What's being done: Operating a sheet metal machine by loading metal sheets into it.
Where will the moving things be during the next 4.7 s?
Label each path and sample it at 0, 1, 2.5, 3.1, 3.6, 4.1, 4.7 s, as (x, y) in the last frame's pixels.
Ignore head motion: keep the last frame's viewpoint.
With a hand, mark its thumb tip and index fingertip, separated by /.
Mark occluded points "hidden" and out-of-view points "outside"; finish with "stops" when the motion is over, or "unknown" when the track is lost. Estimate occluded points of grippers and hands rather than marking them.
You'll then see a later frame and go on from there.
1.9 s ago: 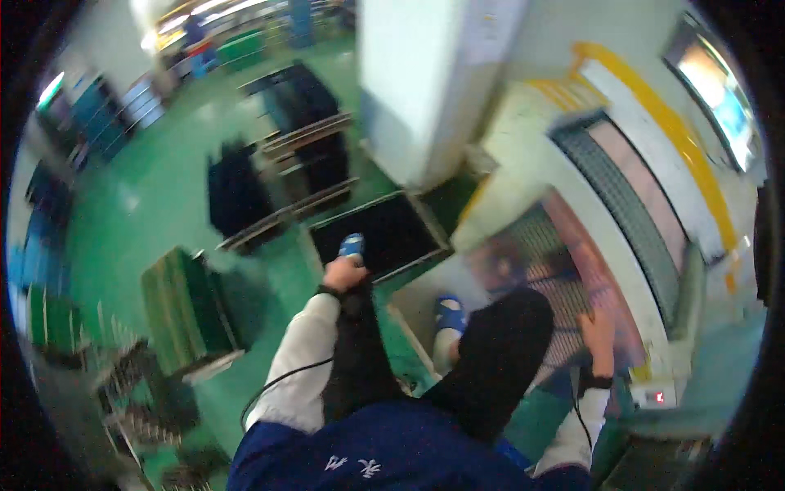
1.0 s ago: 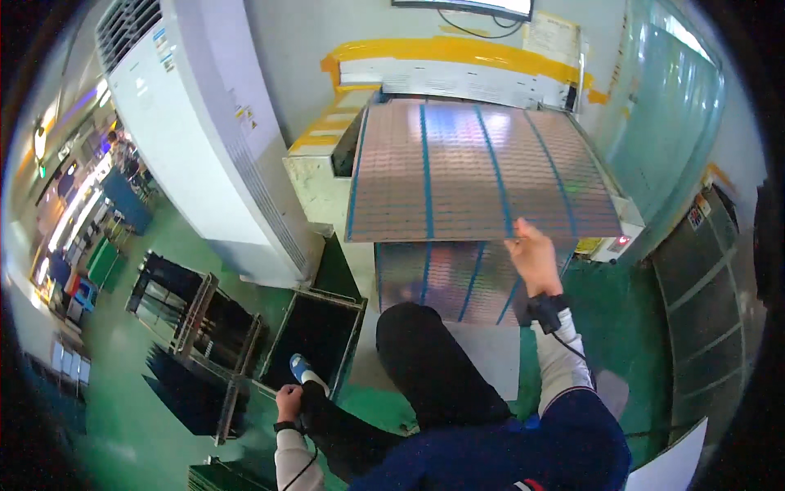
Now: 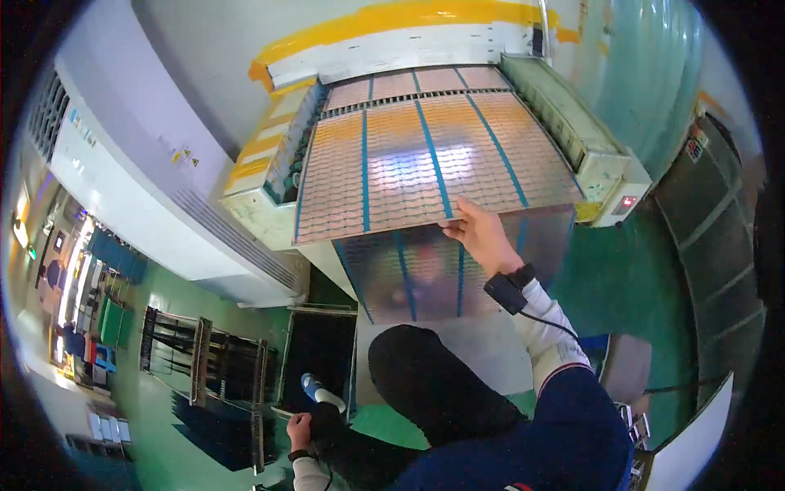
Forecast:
copper sheet with blue stripes: (424, 160) (412, 94) stops
copper sheet with blue stripes: (448, 265) (450, 276) (376, 318) (379, 307) (374, 322) (371, 326) (408, 174)
left hand: (307, 415)/(308, 415) (306, 417)/(306, 417) (321, 413)/(316, 414) (324, 407)/(322, 409) (318, 410)/(315, 410) (314, 416)/(313, 415) (313, 415)/(310, 416)
right hand: (464, 199)/(451, 203) (560, 239)/(572, 226) (440, 287)/(443, 275) (447, 278)/(450, 270) (439, 288)/(440, 278) (440, 304)/(452, 295) (499, 239)/(488, 231)

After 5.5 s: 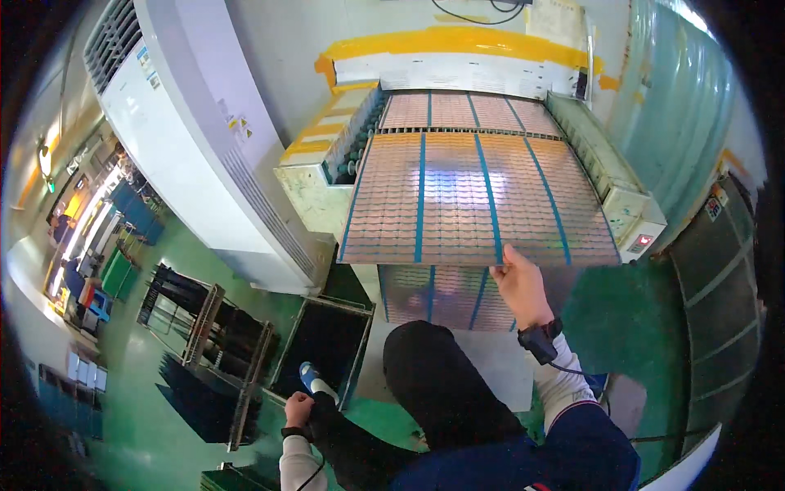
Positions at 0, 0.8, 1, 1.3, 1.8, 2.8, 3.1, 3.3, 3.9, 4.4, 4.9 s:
copper sheet with blue stripes: (473, 196) (469, 181) (469, 179) (470, 174) (459, 114) stops
copper sheet with blue stripes: (469, 292) (469, 292) (469, 292) (469, 292) (472, 284) (473, 286) (481, 286) (478, 289) (453, 312) (436, 317) (448, 314)
copper sheet with blue stripes: hidden hidden hidden hidden hidden hidden hidden hidden (444, 322) (421, 328) (424, 332)
left hand: (310, 400)/(307, 400) (314, 400)/(312, 400) (314, 399)/(312, 399) (313, 397)/(312, 397) (310, 395)/(310, 395) (313, 394)/(312, 395) (317, 392)/(315, 391) (318, 385)/(313, 388) (358, 299)/(349, 283) (339, 291)/(335, 290) (349, 299)/(338, 289)
right hand: (513, 248)/(506, 251) (497, 220)/(487, 222) (496, 216)/(486, 217) (508, 217)/(495, 220) (584, 257)/(587, 254) (593, 267)/(596, 268) (606, 264)/(603, 278) (603, 270)/(600, 279) (520, 319)/(525, 316) (495, 316)/(500, 312) (485, 309)/(499, 311)

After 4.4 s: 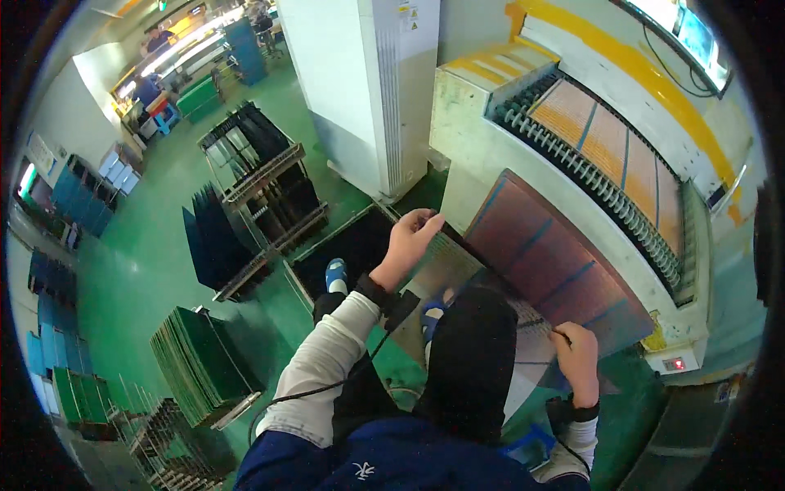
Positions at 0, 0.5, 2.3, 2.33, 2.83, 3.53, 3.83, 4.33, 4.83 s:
copper sheet with blue stripes: (485, 295) (486, 302) (618, 179) (622, 173) (601, 206) (599, 191) (599, 188) (602, 185) (599, 173)
copper sheet with blue stripes: (489, 301) (488, 306) (513, 329) (511, 331) (508, 334) (511, 330) (509, 325) stops
left hand: (439, 219)/(431, 214) (443, 232)/(434, 215) (428, 229)/(422, 236) (425, 228)/(419, 239) (427, 227)/(422, 238) (430, 222)/(423, 236) (431, 219)/(424, 235) (432, 218)/(429, 232) (436, 218)/(432, 230)
right hand: (554, 335)/(559, 334) (549, 323)/(557, 332) (667, 283)/(678, 268) (670, 284)/(684, 268) (631, 281)/(627, 282) (617, 246)/(610, 249) (617, 240)/(611, 245) (619, 233)/(612, 236) (616, 228)/(603, 234)

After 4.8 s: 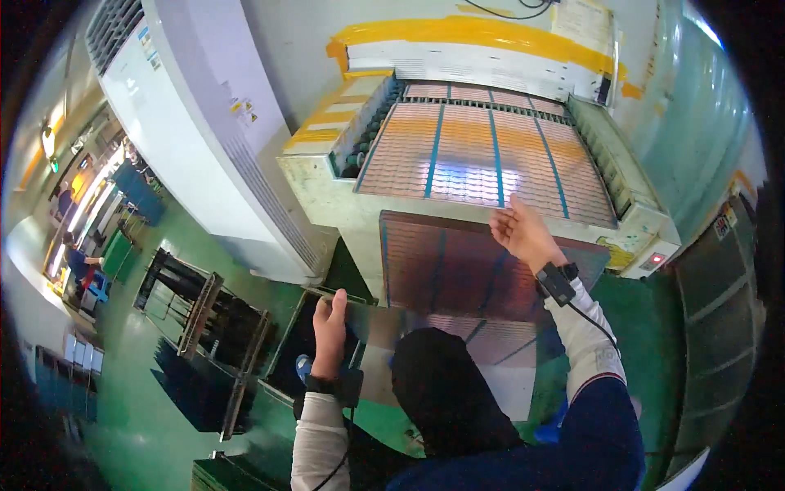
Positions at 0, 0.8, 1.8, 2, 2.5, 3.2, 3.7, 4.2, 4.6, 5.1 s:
copper sheet with blue stripes: (456, 339) (416, 334) (412, 293) (414, 284) (409, 291) (409, 290) (406, 289) (402, 287) (397, 285) (391, 291)
left hand: (340, 292)/(344, 303) (352, 289)/(349, 291) (307, 405)/(301, 403) stops
right hand: (511, 198)/(502, 211) (476, 319)/(478, 312) (417, 339)/(423, 332) (404, 356)/(407, 353) (400, 355)/(401, 353) (399, 354)/(401, 352) (400, 354)/(401, 351) (397, 354)/(398, 353) (394, 353)/(395, 352) (390, 350)/(391, 349)

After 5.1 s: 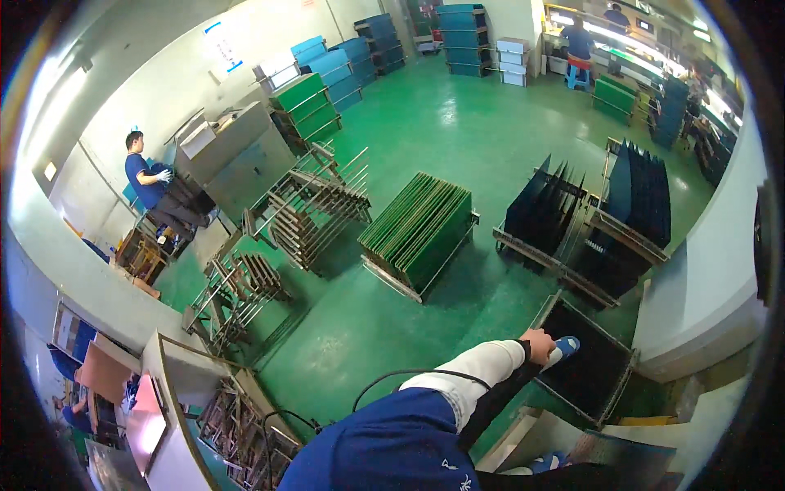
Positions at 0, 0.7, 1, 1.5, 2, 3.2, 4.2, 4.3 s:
copper sheet with blue stripes: (613, 460) (619, 486) hidden hidden hidden hidden hidden hidden
left hand: (542, 360)/(546, 353) (548, 367)/(549, 360) (550, 366)/(551, 361) (556, 377)/(557, 370) stops
right hand: (561, 447)/(561, 447) outside outside unknown

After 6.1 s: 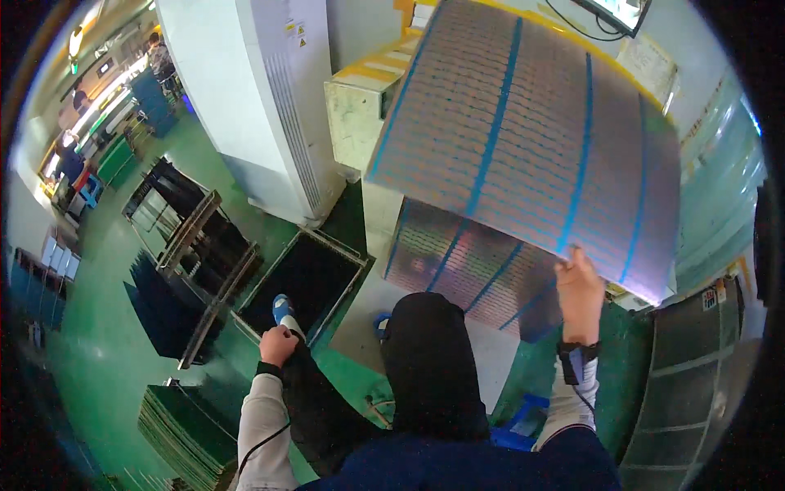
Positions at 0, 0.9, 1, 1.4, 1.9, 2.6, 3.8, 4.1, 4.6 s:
copper sheet with blue stripes: (537, 141) (519, 168) (523, 164) (529, 157) (531, 151) (533, 132) stops
copper sheet with blue stripes: (476, 268) (476, 268) (476, 268) (476, 268) (476, 268) (476, 268) (476, 268) (476, 268) (492, 249)
right hand: (579, 255)/(580, 246) (552, 238)/(544, 239) (554, 234)/(546, 233) (552, 225)/(545, 223) (554, 212)/(547, 209) (519, 237)/(523, 225) (514, 239)/(518, 233) (520, 235)/(524, 223) (519, 244)/(521, 229)

